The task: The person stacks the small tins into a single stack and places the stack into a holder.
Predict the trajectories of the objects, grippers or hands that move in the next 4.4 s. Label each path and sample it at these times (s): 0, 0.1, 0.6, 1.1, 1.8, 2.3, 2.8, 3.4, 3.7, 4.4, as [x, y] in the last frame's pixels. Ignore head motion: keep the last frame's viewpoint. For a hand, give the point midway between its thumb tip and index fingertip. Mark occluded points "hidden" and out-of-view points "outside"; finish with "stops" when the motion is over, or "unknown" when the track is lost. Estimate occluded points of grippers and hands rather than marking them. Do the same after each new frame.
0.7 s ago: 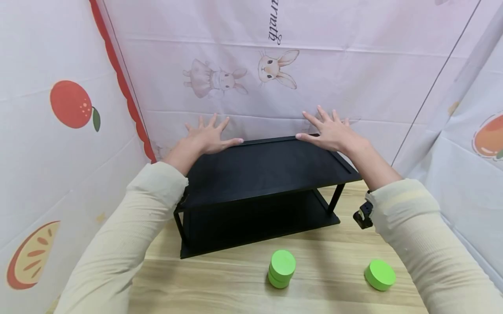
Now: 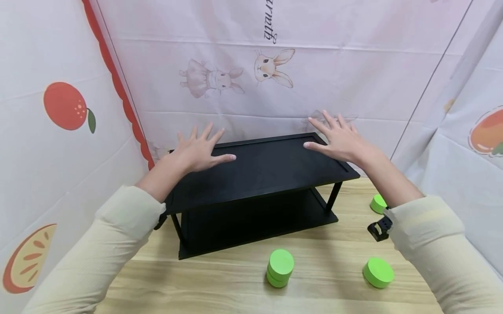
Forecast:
left hand: [226, 142] [225, 147] [207, 183] [201, 198] stops
right hand: [304, 132] [308, 136] [322, 165] [324, 174] stops

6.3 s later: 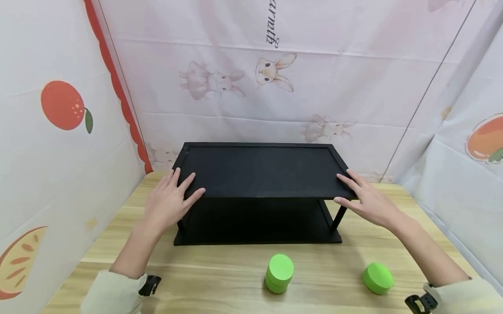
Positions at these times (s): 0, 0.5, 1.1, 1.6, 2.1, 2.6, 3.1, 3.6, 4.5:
black two-tier shelf rack: [259, 191] [260, 190] [261, 190] [261, 189] [262, 189] [264, 187] [266, 187] [267, 185] [270, 184]

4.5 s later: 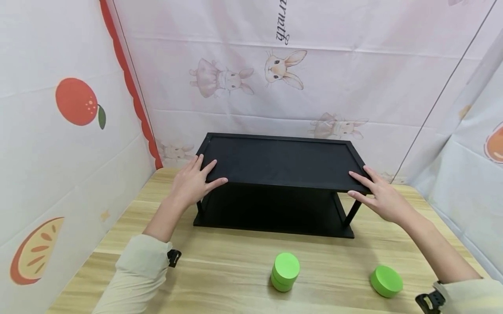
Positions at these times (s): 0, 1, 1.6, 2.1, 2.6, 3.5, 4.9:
black two-tier shelf rack: [278, 183] [282, 180] [284, 180] [286, 179] stops
right hand: [346, 183] [348, 180] [351, 179] [353, 179] [354, 177] [355, 177] [379, 190]

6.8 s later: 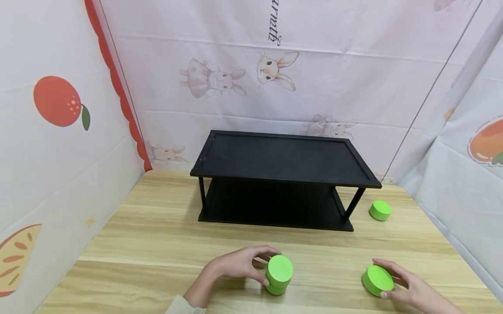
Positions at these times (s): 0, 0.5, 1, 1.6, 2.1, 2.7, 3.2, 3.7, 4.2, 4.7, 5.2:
small round green tin: [378, 280] [378, 281] [377, 280] [376, 275] [372, 270] [368, 267] [365, 265] [358, 263] [351, 260] [343, 258] [337, 255]
right hand: [372, 275] [372, 275] [374, 276] [373, 271] [368, 264] [364, 262] [360, 260] [353, 258] [348, 257] [339, 255] [332, 251]

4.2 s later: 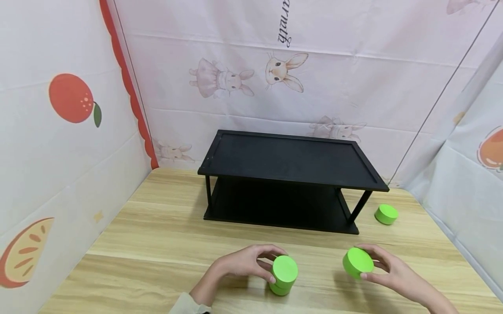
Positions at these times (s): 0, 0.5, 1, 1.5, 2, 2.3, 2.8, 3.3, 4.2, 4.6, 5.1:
small round green tin: [358, 263] [349, 261] [344, 257] [336, 255] [331, 254] [329, 254] [325, 255] [320, 254] [310, 254] [305, 253] [299, 252]
right hand: [354, 259] [345, 257] [338, 253] [332, 251] [327, 250] [325, 250] [320, 251] [315, 251] [306, 251] [300, 250] [294, 250]

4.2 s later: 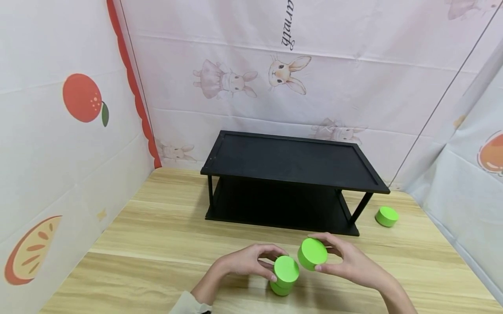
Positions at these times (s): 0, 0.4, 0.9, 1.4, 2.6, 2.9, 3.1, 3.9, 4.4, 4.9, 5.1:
small round green tin: [312, 254] [307, 252] [301, 252] [295, 257] [288, 263] stops
right hand: [307, 251] [302, 249] [296, 250] [290, 254] [283, 259] [283, 261] [283, 261] [284, 262] stops

